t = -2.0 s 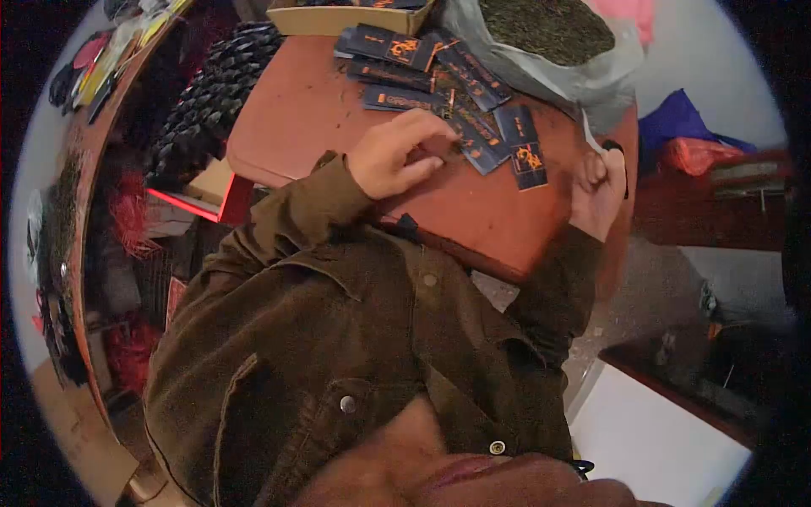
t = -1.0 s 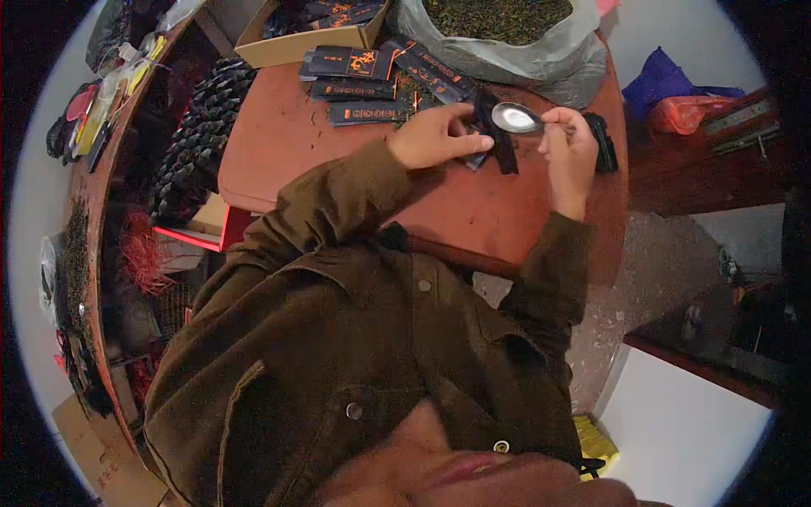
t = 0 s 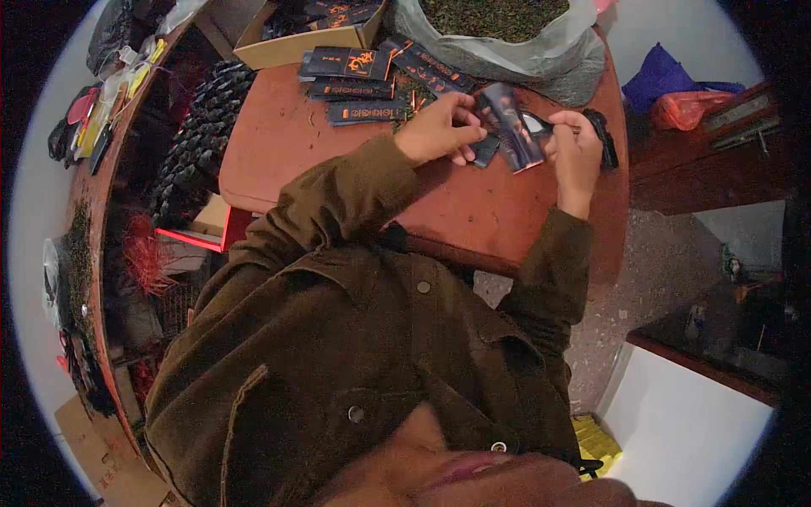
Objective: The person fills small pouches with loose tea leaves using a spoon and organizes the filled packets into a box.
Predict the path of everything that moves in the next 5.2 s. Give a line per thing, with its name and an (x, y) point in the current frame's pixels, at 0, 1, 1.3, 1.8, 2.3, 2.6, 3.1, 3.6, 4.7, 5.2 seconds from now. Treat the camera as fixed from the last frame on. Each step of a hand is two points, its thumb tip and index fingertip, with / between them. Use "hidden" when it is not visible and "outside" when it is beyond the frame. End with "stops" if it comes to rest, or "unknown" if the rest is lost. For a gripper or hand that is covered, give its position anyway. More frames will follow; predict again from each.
metal spoon: (541, 125) (544, 122) (547, 116) (553, 103) (552, 105) (555, 105) (565, 105) (542, 104) (523, 69) (496, 70)
black pouch with orange print: (509, 127) (517, 124) (507, 111) (490, 91) (469, 84) (460, 91) (474, 94) (472, 93) (450, 64) (453, 70)
left hand: (484, 133)/(473, 105) (499, 120)/(482, 89) (511, 115)/(486, 84) (504, 100)/(469, 40) (479, 107)/(469, 47) (469, 120)/(454, 67) (469, 116)/(466, 67) (471, 114)/(469, 68) (442, 83)/(430, 41) (440, 87)/(432, 48)
right hand: (561, 124)/(554, 121) (560, 122)/(554, 119) (540, 119)/(536, 113) (577, 120)/(571, 108) (590, 115)/(578, 103) (594, 119)/(583, 105) (605, 135)/(595, 117) (578, 127)/(566, 112) (562, 83)/(551, 73) (522, 63)/(510, 63)

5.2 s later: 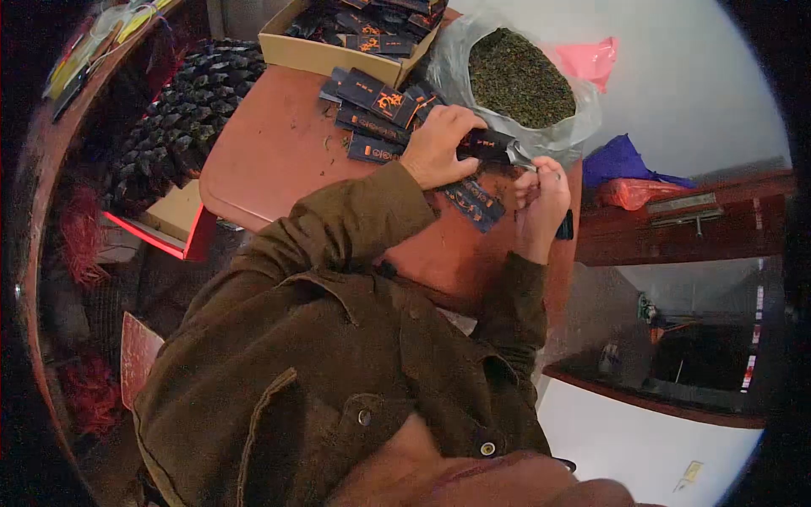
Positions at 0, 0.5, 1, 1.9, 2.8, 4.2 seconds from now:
metal spoon: (525, 162) (520, 161) (526, 161) (543, 128) (508, 92) (541, 112)
black pouch with orange print: (483, 144) (480, 143) (476, 142) (463, 116) (458, 107) (459, 109)
left hand: (472, 159)/(480, 125) (471, 157)/(476, 121) (468, 156)/(469, 121) (456, 132)/(447, 102) (452, 124)/(440, 97) (452, 125)/(440, 99)
right hand: (548, 165)/(537, 160) (541, 161)/(532, 157) (549, 164)/(541, 158) (577, 136)/(565, 132) (532, 91)/(524, 87) (560, 102)/(555, 105)

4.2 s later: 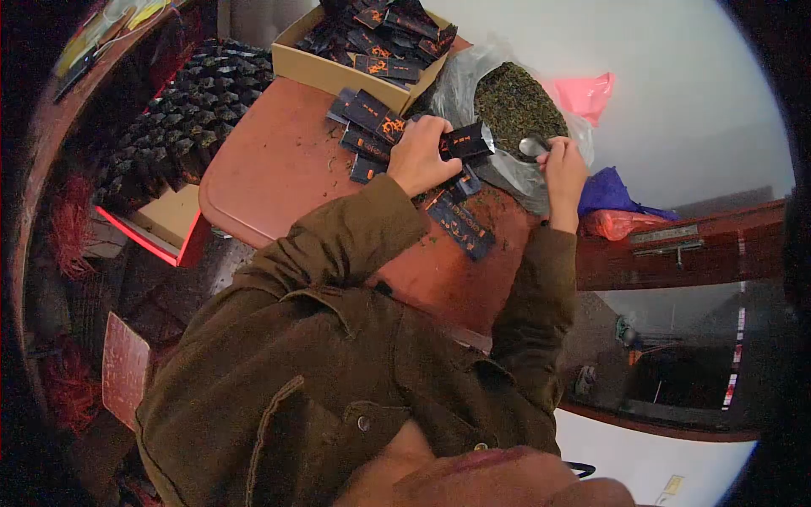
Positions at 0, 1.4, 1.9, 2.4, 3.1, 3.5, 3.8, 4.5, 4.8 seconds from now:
metal spoon: (537, 148) (519, 146) (533, 134) (545, 97) (504, 96) (517, 117) (529, 137) (519, 141) (510, 140)
right hand: (557, 140)/(551, 142) (542, 139)/(531, 137) (558, 135)/(549, 128) (554, 95)/(551, 89) (519, 84)/(506, 82) (528, 125)/(526, 114) (533, 132)/(534, 133) (539, 132)/(528, 131) (530, 132)/(520, 129)

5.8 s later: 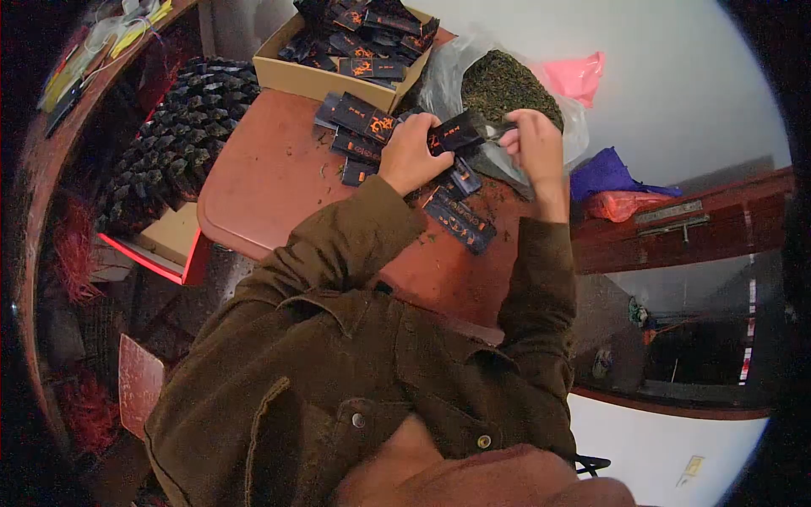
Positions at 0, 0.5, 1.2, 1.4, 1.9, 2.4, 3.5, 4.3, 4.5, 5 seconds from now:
metal spoon: (499, 129) (527, 128) (506, 135) (513, 130) (512, 128) (491, 129) (561, 184) (542, 182) (540, 180) (535, 179)
black pouch with orange print: (454, 133) (452, 134) (453, 136) (453, 135) (452, 135) (455, 131) (446, 134) (141, 207) (145, 203) (149, 200)
left hand: (447, 152)/(433, 127) (447, 154)/(434, 126) (447, 155)/(434, 127) (448, 154)/(434, 127) (447, 153)/(433, 126) (453, 155)/(440, 121) (451, 160)/(432, 122) (152, 208)/(131, 214) (156, 203)/(134, 211) (165, 201)/(137, 212)
right hand: (523, 113)/(510, 118) (552, 117)/(543, 119) (534, 127)/(523, 125) (542, 127)/(532, 126) (542, 121)/(530, 120) (512, 132)/(502, 125) (572, 206)/(567, 193) (554, 203)/(552, 184) stops

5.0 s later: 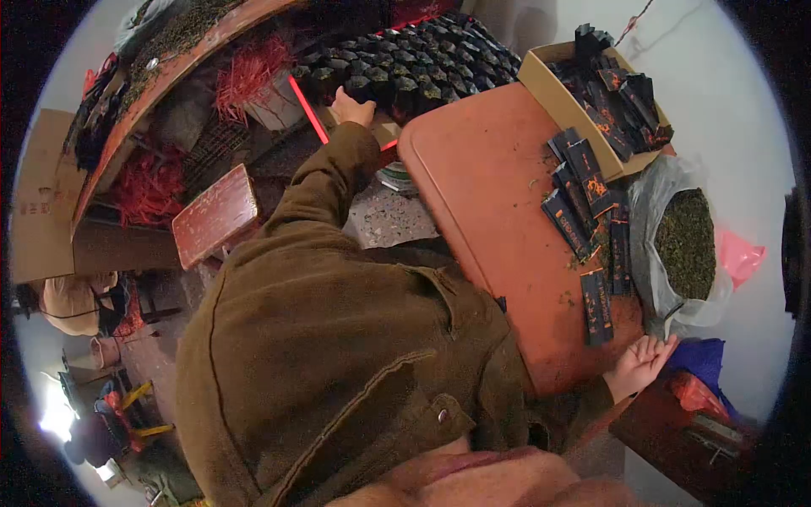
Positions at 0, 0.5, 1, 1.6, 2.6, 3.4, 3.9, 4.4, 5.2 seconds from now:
metal spoon: (668, 319) (666, 329) (664, 319) (665, 319) (655, 317) (648, 315) (666, 322) (672, 312) (678, 255)
black pouch with orange print: (357, 89) (380, 92) hidden hidden hidden hidden hidden hidden hidden
black pouch with orange print: (597, 307) (597, 307) (597, 307) (597, 320) (629, 270) (624, 272) (628, 266) (639, 235) (638, 233)
left hand: (372, 101)/(339, 89) (385, 100)/(359, 78) (583, 248)/(601, 241) (584, 323)/(618, 316) (621, 282)/(651, 267) (618, 286)/(644, 271) (623, 277)/(644, 257) (635, 250)/(648, 225) (633, 244)/(644, 216)
right hand: (666, 347)/(672, 330) (662, 353)/(671, 334) (669, 347)/(672, 332) (672, 352)/(674, 334) (668, 346)/(661, 328) (659, 333)/(655, 319) (675, 359)/(673, 340) (682, 337)/(677, 325) (694, 271)/(689, 262)

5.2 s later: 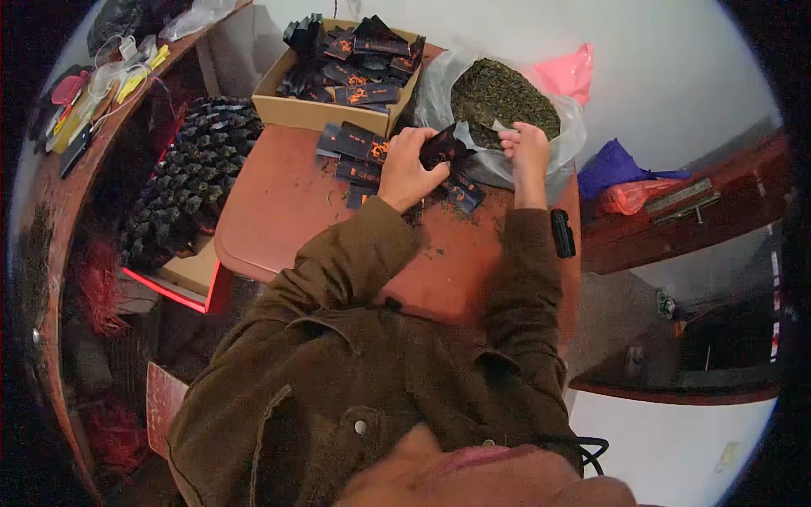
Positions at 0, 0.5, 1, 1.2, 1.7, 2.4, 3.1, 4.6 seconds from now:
metal spoon: (499, 128) (509, 140) (483, 141) (494, 140) (498, 127) (509, 130) (487, 137) (493, 139)
right hand: (523, 126)/(515, 123) (539, 132)/(530, 133) (498, 141)/(493, 136) (520, 137)/(511, 133) (516, 119)/(509, 119) (531, 126)/(521, 125) (504, 132)/(496, 128) (516, 126)/(506, 124)

